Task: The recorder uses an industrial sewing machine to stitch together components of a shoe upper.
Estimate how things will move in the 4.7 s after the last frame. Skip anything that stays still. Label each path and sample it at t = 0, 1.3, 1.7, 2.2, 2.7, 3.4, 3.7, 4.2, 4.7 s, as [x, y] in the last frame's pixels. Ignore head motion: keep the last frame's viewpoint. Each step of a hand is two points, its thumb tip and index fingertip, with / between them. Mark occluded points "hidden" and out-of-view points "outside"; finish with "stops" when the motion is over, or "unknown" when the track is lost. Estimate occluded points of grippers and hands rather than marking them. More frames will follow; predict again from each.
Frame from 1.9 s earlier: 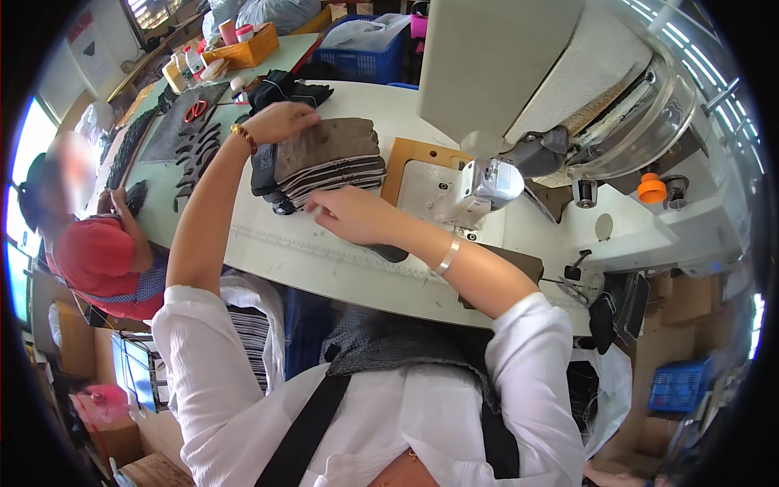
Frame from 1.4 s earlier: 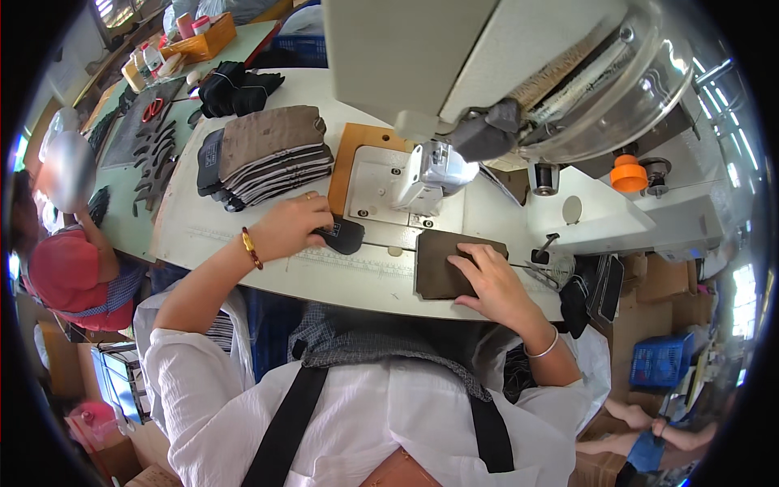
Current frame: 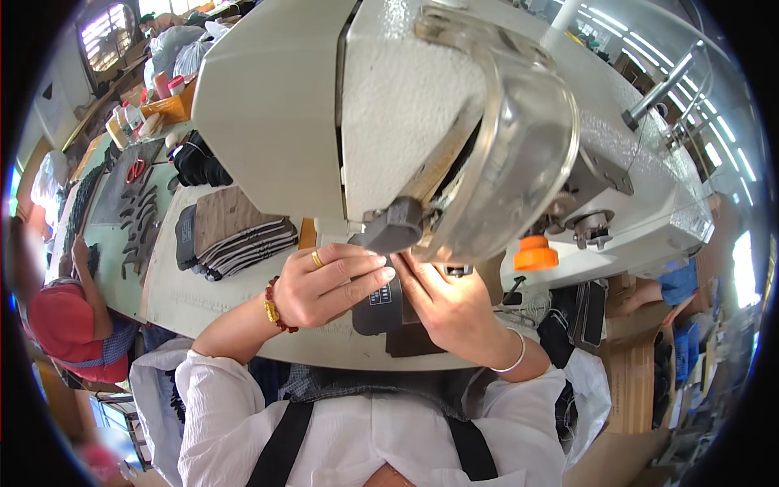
brown fabric panel with black backing: [411, 309] [399, 285] [392, 287] [384, 291] [385, 283] [387, 270] [404, 256] hidden hidden
black shoe tongue label piece: [377, 302] [367, 297] [365, 292] [366, 290] [352, 281] [357, 292] [360, 293] [356, 286] [359, 282]
left hand: [361, 284]/[382, 268] [358, 277]/[363, 258] [360, 271]/[370, 253] [361, 269]/[371, 255] [354, 262]/[374, 241] [352, 281]/[365, 267] [345, 280]/[357, 269] [342, 270]/[360, 253] [342, 274]/[370, 255]
right hand: [419, 300]/[400, 258] [423, 291]/[411, 277] [430, 294]/[409, 267] [419, 307]/[393, 268] [400, 311]/[393, 297] [404, 311]/[398, 304] [406, 314]/[398, 304] [410, 281]/[390, 275] [419, 293]/[395, 272]

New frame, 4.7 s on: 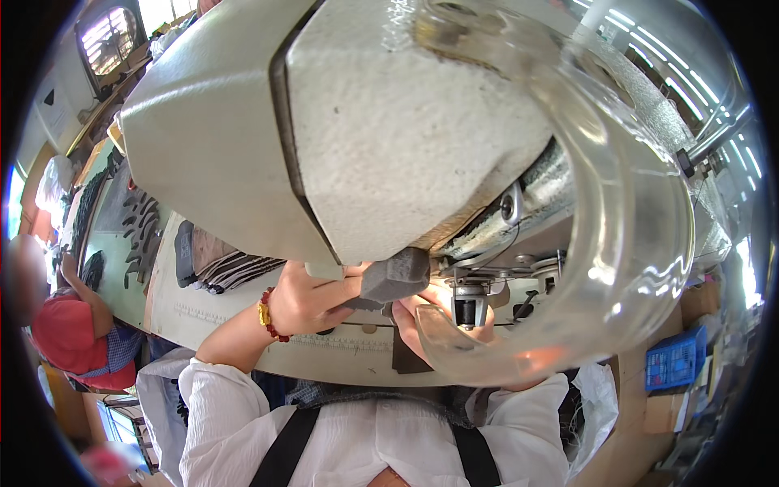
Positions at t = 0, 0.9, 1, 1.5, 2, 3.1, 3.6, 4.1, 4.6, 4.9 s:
brown fabric panel with black backing: hidden hidden hidden hidden hidden hidden hidden [285, 224] [210, 237] [224, 226]
black shoe tongue label piece: [364, 302] hidden hidden hidden hidden hidden hidden [252, 238] [189, 258] [189, 245]
left hand: [347, 292]/[375, 276] [354, 281]/[371, 269] [355, 280]/[372, 275] [363, 287]/[374, 285] [355, 283]/[369, 277] [360, 267]/[360, 254] [347, 222]/[358, 204] [256, 221]/[261, 214] [191, 257]/[194, 240] [191, 254]/[200, 242]
right hand: [427, 312]/[401, 292] [437, 279]/[410, 274] [435, 283]/[410, 276] [426, 295]/[406, 281] [423, 285]/[404, 273] [442, 270]/[436, 255] [456, 256]/[457, 245] [436, 355]/[435, 312] [435, 353]/[437, 307] [435, 352]/[437, 302]

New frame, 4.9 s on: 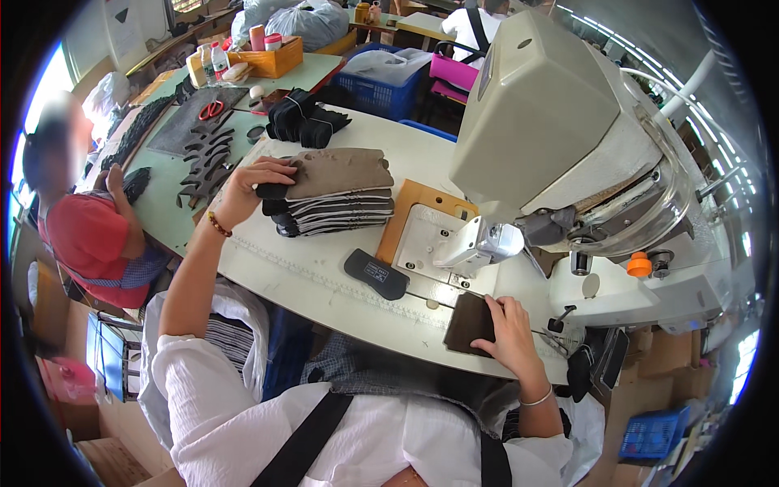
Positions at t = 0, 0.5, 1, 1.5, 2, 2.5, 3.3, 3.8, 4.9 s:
brown fabric panel with black backing: [472, 325] [474, 326] [485, 311] [505, 292] [509, 283] [511, 290] [511, 281] [504, 285] [498, 280]
black shoe tongue label piece: [376, 274] [376, 274] [382, 279] [383, 278] [402, 253] [467, 291] [448, 287] [451, 283] [444, 272]
left hand: [272, 191]/[289, 182] [334, 266]/[345, 253] [366, 286]/[366, 269] [366, 280]/[366, 274] [383, 248]/[404, 235] [450, 271]/[472, 265] [441, 271]/[442, 264] [441, 263]/[463, 253] [451, 253]/[470, 245]
right hand: [474, 344]/[490, 298] [483, 317]/[488, 301] [494, 300]/[495, 293] [506, 275]/[499, 261] [503, 267]/[500, 256] [498, 276]/[502, 262] [512, 282]/[516, 262] [505, 281]/[512, 261] [474, 298]/[478, 269]

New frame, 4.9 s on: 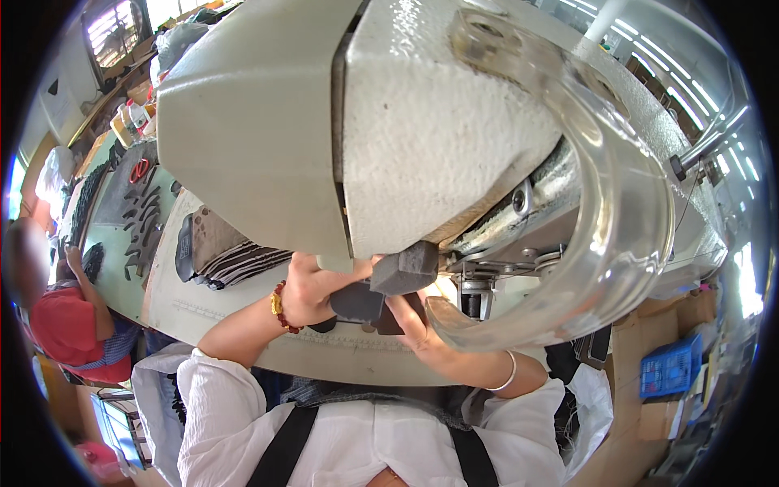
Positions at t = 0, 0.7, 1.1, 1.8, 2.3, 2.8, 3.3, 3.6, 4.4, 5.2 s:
brown fabric panel with black backing: [392, 319] [409, 301] [416, 297] hidden hidden hidden hidden hidden hidden [346, 218]
black shoe tongue label piece: [357, 302] [365, 314] [369, 317] [359, 292] hidden hidden hidden hidden hidden [306, 200]
left hand: [361, 279]/[375, 268] [347, 296]/[372, 287] [351, 298]/[367, 289] [344, 291]/[368, 268] [360, 282]/[372, 271] [369, 292]/[375, 287] [360, 286]/[370, 283] [362, 275]/[365, 263] [347, 259]/[349, 247] [313, 187]/[313, 188]
right hand: [403, 318]/[392, 292] [416, 327]/[407, 328] [421, 323]/[408, 325] [435, 286]/[414, 273] [424, 299]/[404, 287] [421, 292]/[404, 285] [416, 297]/[393, 292] [411, 321]/[393, 308] [422, 291]/[419, 276] [473, 282]/[476, 265]

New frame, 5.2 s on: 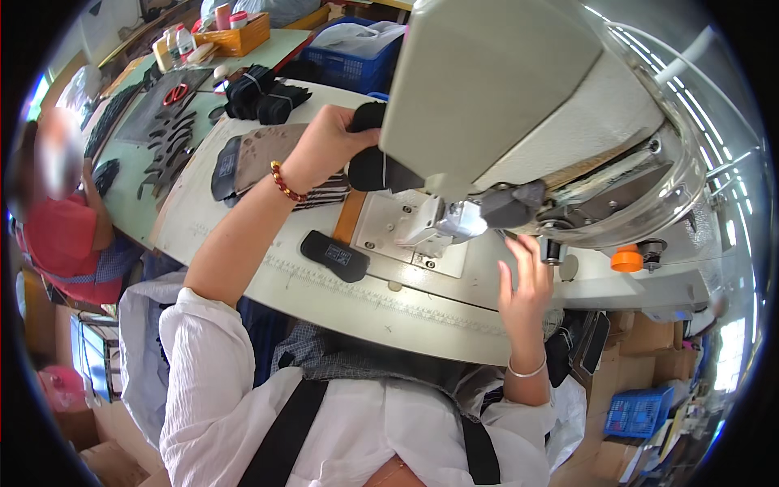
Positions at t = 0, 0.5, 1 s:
brown fabric panel with black backing: [403, 174] [333, 84] [293, 151]
black shoe tongue label piece: [368, 147] [249, 107] [224, 164]
left hand: [379, 136]/[376, 138] [255, 106]/[258, 94] [218, 174]/[236, 157]
right hand: [503, 262]/[510, 247] [475, 314]/[477, 305] [449, 317]/[452, 314]

